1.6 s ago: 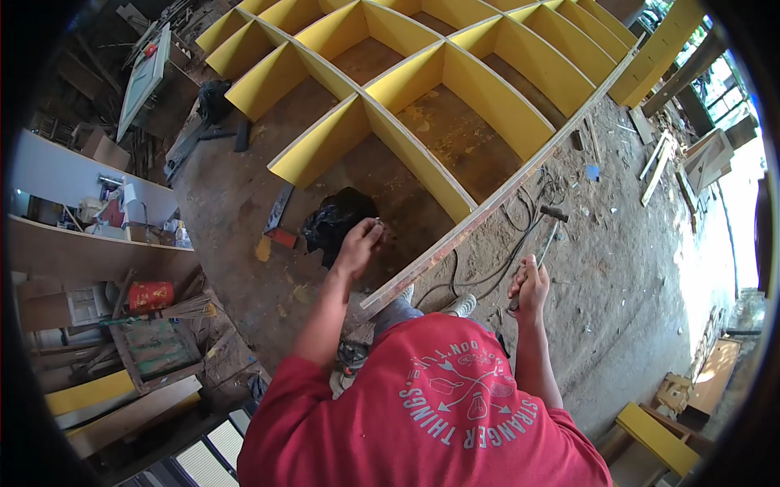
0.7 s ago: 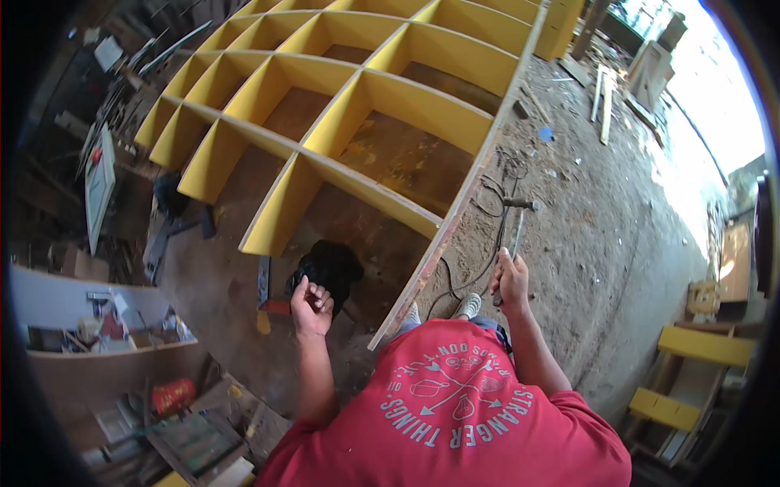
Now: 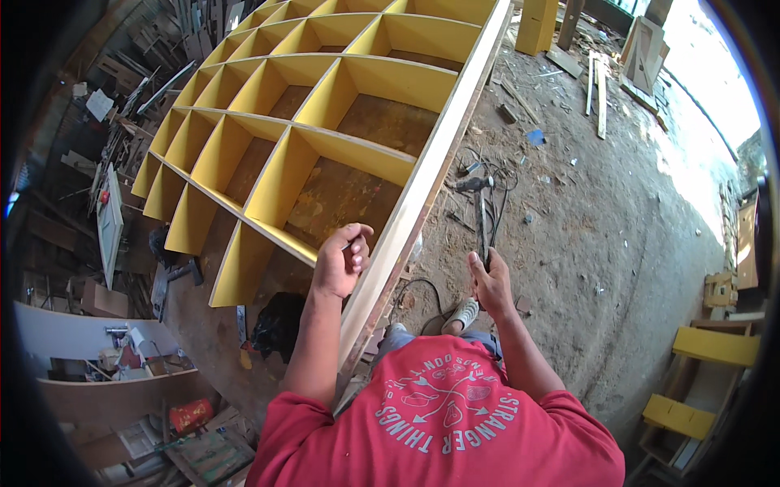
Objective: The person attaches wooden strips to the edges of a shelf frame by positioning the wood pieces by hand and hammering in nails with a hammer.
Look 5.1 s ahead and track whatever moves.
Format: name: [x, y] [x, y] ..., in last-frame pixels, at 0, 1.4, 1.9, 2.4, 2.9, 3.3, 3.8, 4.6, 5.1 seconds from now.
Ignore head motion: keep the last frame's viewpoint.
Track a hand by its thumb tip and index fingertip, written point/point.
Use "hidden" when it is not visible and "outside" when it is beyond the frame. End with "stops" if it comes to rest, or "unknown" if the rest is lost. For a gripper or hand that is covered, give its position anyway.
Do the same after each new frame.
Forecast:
ball-peen hammer: [481, 219] [489, 134] [491, 143] [492, 188] [492, 227] [471, 228] [465, 213] [443, 214] [446, 214]
left hand: [353, 225]/[367, 233] [421, 160]/[426, 158] [415, 127]/[420, 125] [434, 154]/[441, 148] [442, 168]/[447, 160] [429, 173]/[430, 169] stops
right hand: [472, 254]/[473, 263] [480, 149]/[484, 161] [486, 160]/[491, 174] [483, 213]/[485, 224] [473, 254]/[473, 262] [450, 253]/[451, 259] [444, 235]/[438, 245] [425, 230]/[414, 242] [423, 229]/[414, 243]

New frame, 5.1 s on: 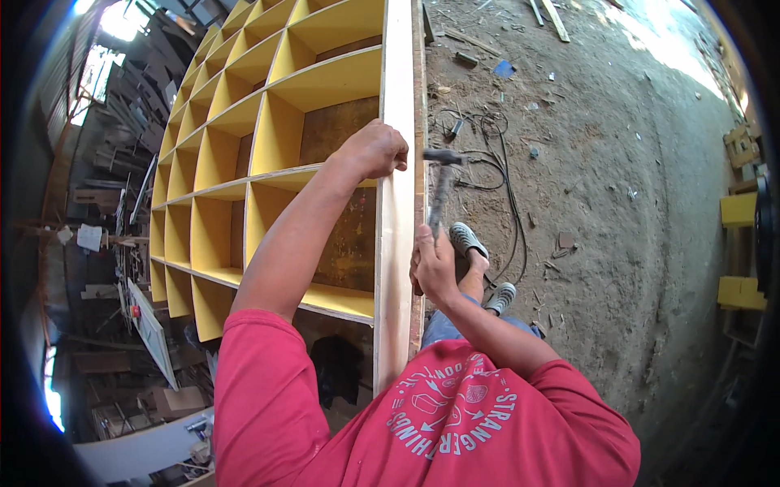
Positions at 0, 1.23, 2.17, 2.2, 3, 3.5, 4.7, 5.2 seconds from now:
ball-peen hammer: [439, 201] [427, 125] [424, 161] [424, 161] [435, 124] [434, 125] [450, 199] [427, 206]
left hand: [398, 165]/[398, 163] [382, 178]/[374, 179] [373, 179]/[387, 169] [373, 178]/[388, 168] [369, 176]/[387, 166] [372, 175]/[387, 164] stops
right hand: [421, 229]/[418, 246] [409, 197]/[426, 191] [395, 198]/[413, 198] [396, 197]/[413, 198] [408, 169]/[418, 160] [404, 166]/[416, 164] [436, 225]/[426, 237] [413, 232]/[410, 244]

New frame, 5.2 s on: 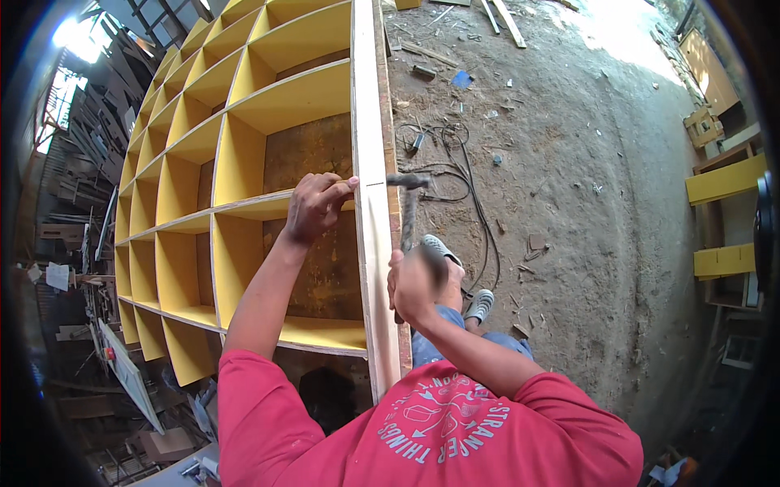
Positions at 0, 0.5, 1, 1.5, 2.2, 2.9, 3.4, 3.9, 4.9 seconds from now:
ball-peen hammer: [407, 225] [462, 229] [451, 221] [419, 220] [439, 216] [435, 222] [423, 217] [416, 211] [452, 105]
left hand: [350, 192]/[358, 181] [349, 194]/[357, 183] [346, 196]/[356, 183] [349, 192]/[358, 183] [337, 192]/[341, 185] [338, 190]/[342, 189] [340, 192]/[340, 192] [330, 196]/[329, 192] [362, 158]/[363, 146]
right hand: [396, 253]/[394, 266] [425, 248]/[415, 262] [429, 245]/[419, 257] [416, 252]/[412, 264] [422, 247]/[415, 258] [405, 249]/[404, 255] [394, 253]/[392, 261] [410, 244]/[413, 252] [453, 126]/[463, 137]

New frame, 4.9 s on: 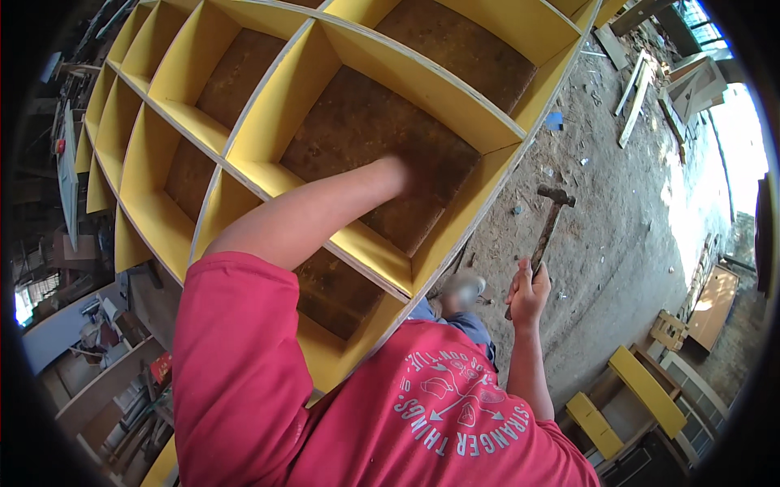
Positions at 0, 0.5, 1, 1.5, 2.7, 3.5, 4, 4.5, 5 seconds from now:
ball-peen hammer: [544, 239] [558, 207] [513, 235] [457, 266] [481, 248] [484, 255] [473, 265] [470, 264] [490, 273]
left hand: [427, 185]/[436, 169] [399, 177]/[398, 167] [416, 276]/[409, 269] [432, 299]/[432, 298] [425, 292]/[415, 286] [425, 258]/[426, 262] [427, 257]/[413, 252] [424, 258]/[409, 253] [383, 304]/[390, 275]
right hand: [526, 259]/[522, 272] [544, 233]/[544, 247] [540, 241]/[536, 226] [484, 251]/[472, 240] [494, 251]/[480, 235] [516, 240]/[499, 229] [501, 251]/[483, 246] [497, 247]/[476, 244] [517, 254]/[495, 255]

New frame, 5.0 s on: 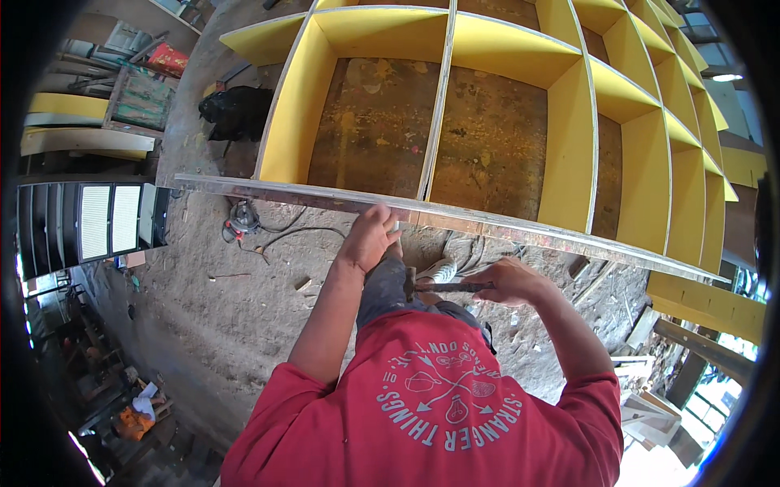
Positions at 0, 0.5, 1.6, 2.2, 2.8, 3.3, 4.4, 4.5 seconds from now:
ball-peen hammer: [446, 287] [443, 275] [455, 306] [453, 301] [454, 298] [450, 295] [442, 268] [441, 269]
left hand: [378, 198]/[391, 202] [360, 184]/[378, 180] stops
right hand: [478, 300]/[464, 283] [472, 286]/[458, 273] [478, 299]/[467, 292] [476, 289]/[464, 281] [476, 290]/[461, 277] [476, 296]/[458, 285] [471, 278]/[457, 261] [473, 275]/[462, 258]

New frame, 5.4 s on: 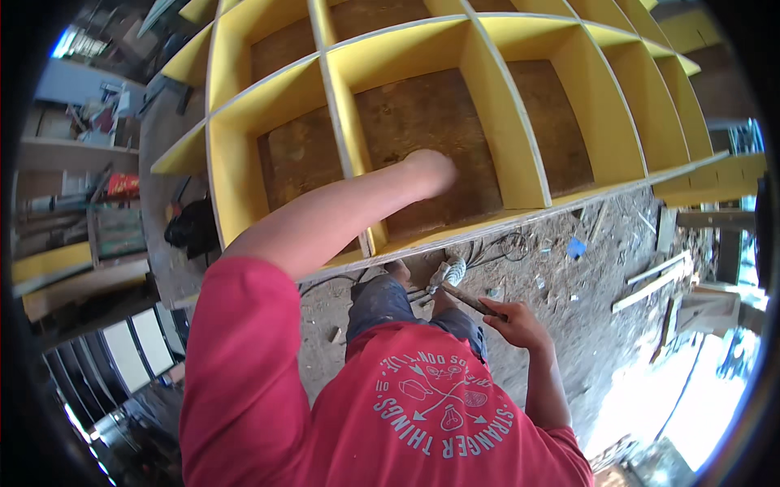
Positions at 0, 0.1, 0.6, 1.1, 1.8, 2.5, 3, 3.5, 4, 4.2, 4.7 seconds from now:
ball-peen hammer: [467, 300] [472, 303] [464, 297] [440, 277] [457, 284] [430, 285] [432, 291] [439, 291] [440, 291] [435, 286] [450, 311]
left hand: [431, 186]/[428, 184] [433, 191]/[434, 187] [432, 181]/[432, 170] [359, 300]/[359, 288] [394, 254]/[395, 253] [394, 254]/[393, 250] [389, 268]/[385, 256] [349, 279]/[353, 262] [321, 256]/[336, 245] [317, 252]/[337, 239] [316, 250]/[336, 237]
right hand: [486, 321]/[483, 300] [488, 325]/[488, 304] [485, 318]/[482, 295] [474, 283]/[453, 266] [488, 293]/[472, 275] [473, 292]/[450, 276] [472, 294]/[455, 278] [472, 299]/[467, 283] [475, 295]/[459, 281] [470, 288]/[455, 276] [478, 304]/[464, 295]

